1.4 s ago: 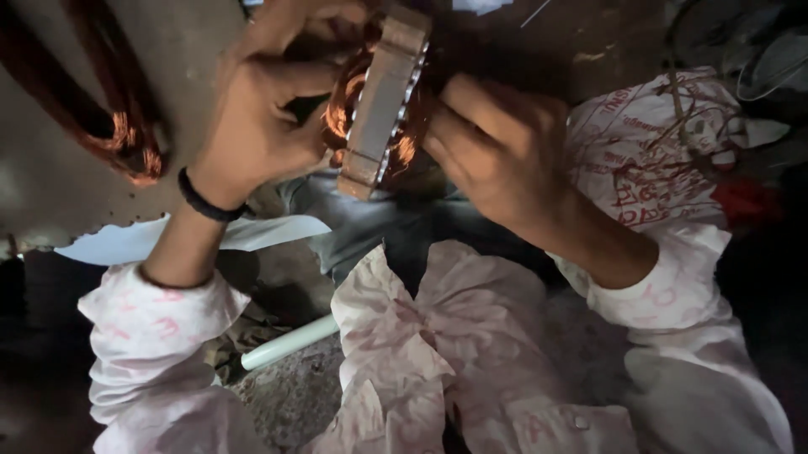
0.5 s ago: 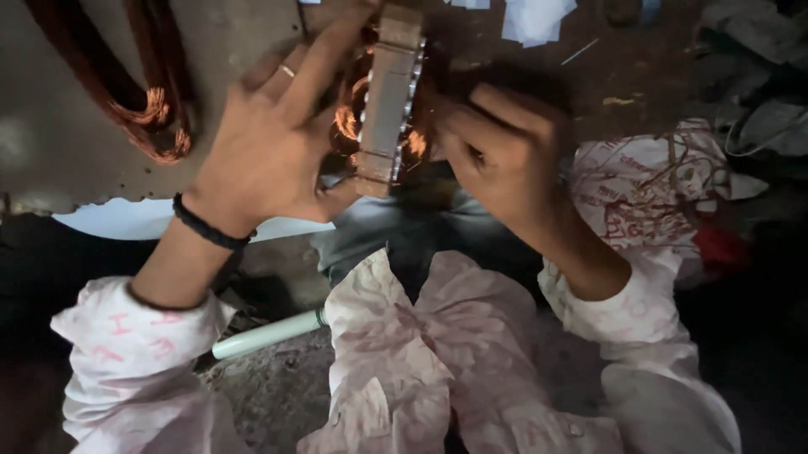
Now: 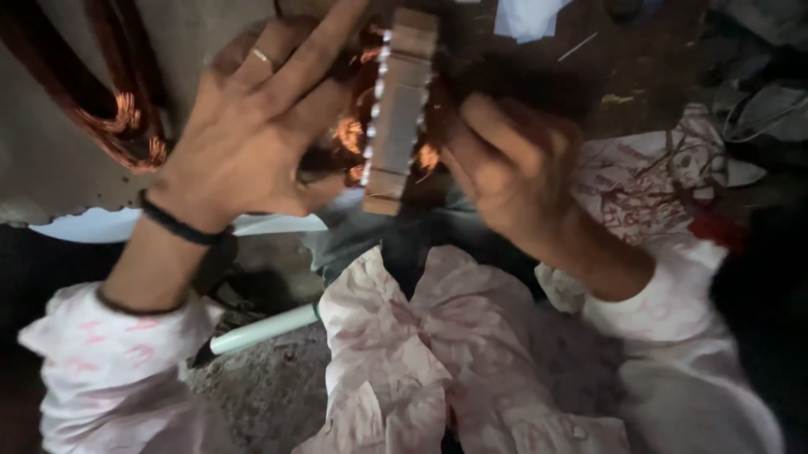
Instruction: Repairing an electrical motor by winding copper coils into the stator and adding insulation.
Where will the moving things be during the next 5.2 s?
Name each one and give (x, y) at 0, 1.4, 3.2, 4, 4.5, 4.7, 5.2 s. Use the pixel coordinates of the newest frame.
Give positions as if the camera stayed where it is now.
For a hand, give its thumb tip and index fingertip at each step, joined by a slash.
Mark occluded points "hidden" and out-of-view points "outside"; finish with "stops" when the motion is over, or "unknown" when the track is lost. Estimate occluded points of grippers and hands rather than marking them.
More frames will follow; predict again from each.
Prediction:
motor stator with copper windings: (398, 113) (400, 126) (370, 79) (374, 74) (386, 82) (379, 81) (368, 74)
left hand: (347, 164)/(330, 95) (350, 123)/(362, 95) (298, 119)/(293, 98) (350, 160)/(329, 76) (341, 161)/(312, 102) (342, 160)/(304, 102) (347, 153)/(310, 97)
right hand: (435, 133)/(439, 115) (449, 145)/(447, 120) unknown

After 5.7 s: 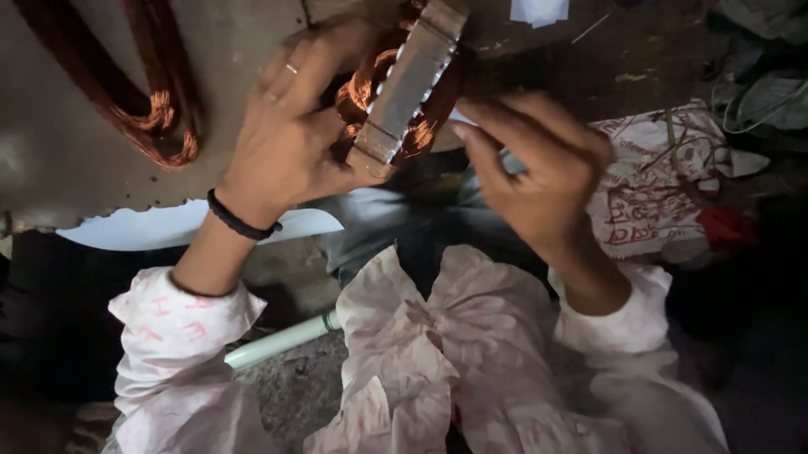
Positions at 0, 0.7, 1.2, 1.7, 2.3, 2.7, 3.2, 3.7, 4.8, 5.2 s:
left hand: (379, 163)/(351, 109) (385, 172)/(369, 104) (394, 163)/(386, 90) (386, 162)/(368, 105) (387, 154)/(362, 110) (395, 151)/(371, 104) (393, 156)/(350, 119) (394, 156)/(363, 113) (404, 169)/(387, 93) (386, 170)/(370, 113)
right hand: (464, 117)/(470, 94) (452, 114)/(455, 116) (463, 106)/(454, 88) (477, 108)/(454, 94) (462, 108)/(463, 98) (490, 110)/(483, 98) (459, 111)/(459, 98) (453, 117)/(461, 107) (449, 117)/(455, 116) (459, 126)/(454, 112)

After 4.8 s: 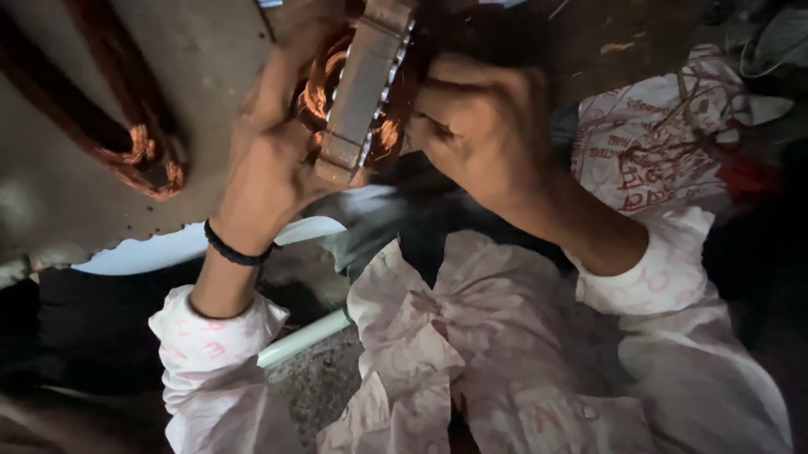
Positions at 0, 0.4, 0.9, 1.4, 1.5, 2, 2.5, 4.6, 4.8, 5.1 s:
motor stator with copper windings: (361, 91) (368, 88) (383, 93) (372, 72) (375, 73) (371, 72) (371, 72) (365, 80) (374, 74) (352, 69)
left hand: (379, 170)/(346, 94) (366, 171)/(338, 116) (369, 179)/(351, 107) (331, 117)/(280, 12) (325, 117)/(301, 12) (322, 117)/(330, 15) (313, 117)/(327, 15) outside outside (372, 91)/(361, 22)
right hand: (418, 109)/(422, 108) (429, 117)/(419, 104) (421, 118)/(424, 116) (421, 115)/(413, 102) (423, 115)/(413, 102) (414, 106)/(412, 104) (431, 109)/(399, 93) (443, 93)/(378, 106) (452, 110)/(388, 112) (508, 64)/outside

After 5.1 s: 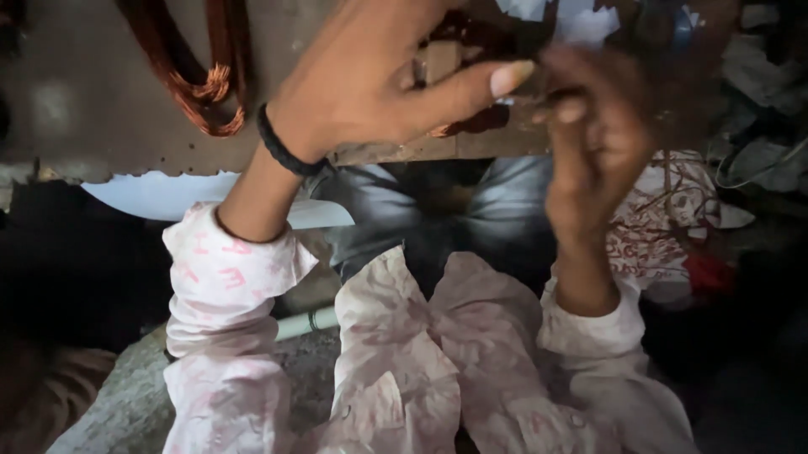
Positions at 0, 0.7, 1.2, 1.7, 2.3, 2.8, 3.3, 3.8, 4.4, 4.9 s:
motor stator with copper windings: (461, 63) (410, 79) (385, 69) (402, 73) (429, 73) (431, 74) (445, 65) (418, 98) (418, 119) (443, 61)
left hand: (475, 86)/(480, 28) (448, 45)/(428, 11) (342, 22)/(362, 3) (423, 23)/(419, 29) (457, 45)/(464, 24) (409, 24)/outside (457, 167)/(412, 118) (459, 194)/(417, 163) (390, 61)/(403, 30) (450, 101)/outside
right hand: (577, 103)/(584, 47) (453, 115)/(424, 115) (417, 107)/(396, 104) (440, 123)/(410, 117) (541, 61)/(531, 7) (437, 134)/(444, 121) (452, 168)/(462, 83) (451, 165)/(456, 137) (457, 161)/(439, 155) unknown

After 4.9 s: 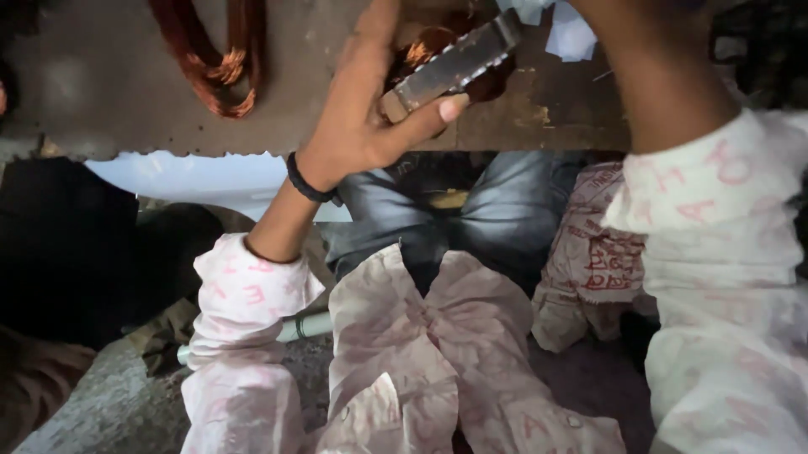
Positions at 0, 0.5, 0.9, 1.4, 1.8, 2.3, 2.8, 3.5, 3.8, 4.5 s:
motor stator with copper windings: (451, 67) (459, 51) (421, 42) (422, 52) (426, 62) (426, 62) (396, 67) (404, 69) (417, 66) (443, 69)
red-handled screwdriver: hidden hidden (513, 179) (471, 158) (473, 156) (469, 147) (434, 128) (448, 129) (457, 129) hidden
left hand: (456, 107)/outside (512, 61)/(476, 11) (432, 63)/outside (446, 82)/(407, 10) (453, 86)/(417, 18) (445, 89)/(414, 28) (375, 56)/(352, 11) (382, 78)/outside (358, 20)/(374, 44) (420, 31)/(427, 10)

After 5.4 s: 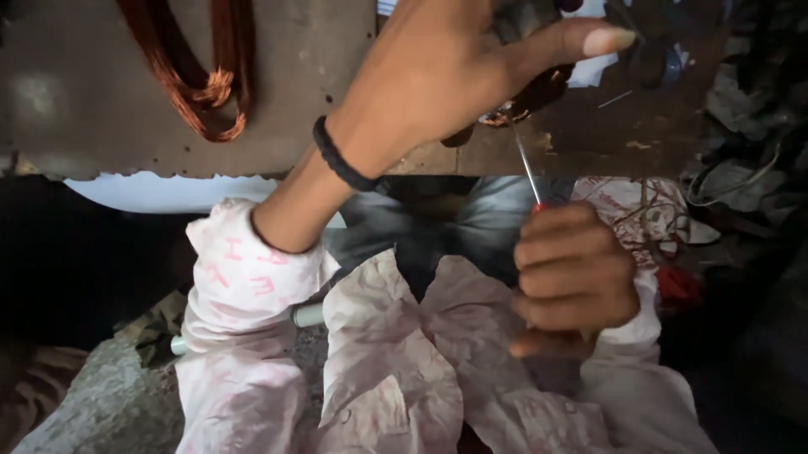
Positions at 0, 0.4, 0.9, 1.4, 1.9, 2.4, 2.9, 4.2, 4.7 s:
motor stator with copper windings: (524, 57) (524, 53) (523, 54) (521, 55) (517, 76) (509, 63) (461, 67) (476, 97) (476, 97)
red-handled screwdriver: (537, 202) (523, 200) (527, 192) (513, 189) (500, 185) (513, 179) (527, 173) hidden hidden
left hand: (600, 52)/(559, 12) (602, 60)/(566, 17) (604, 48)/(556, 30) (584, 48)/(543, 15) (551, 103)/outside (540, 87)/(516, 21) (448, 24)/outside unknown
right hand: (506, 354)/(527, 295) (484, 333)/(530, 292) (545, 305)/(524, 275) (511, 144)/(504, 179) (462, 287)/(480, 265) (472, 167)/(501, 197) (545, 266)/(551, 263) (590, 86)/(577, 87) (579, 76)/(567, 83)

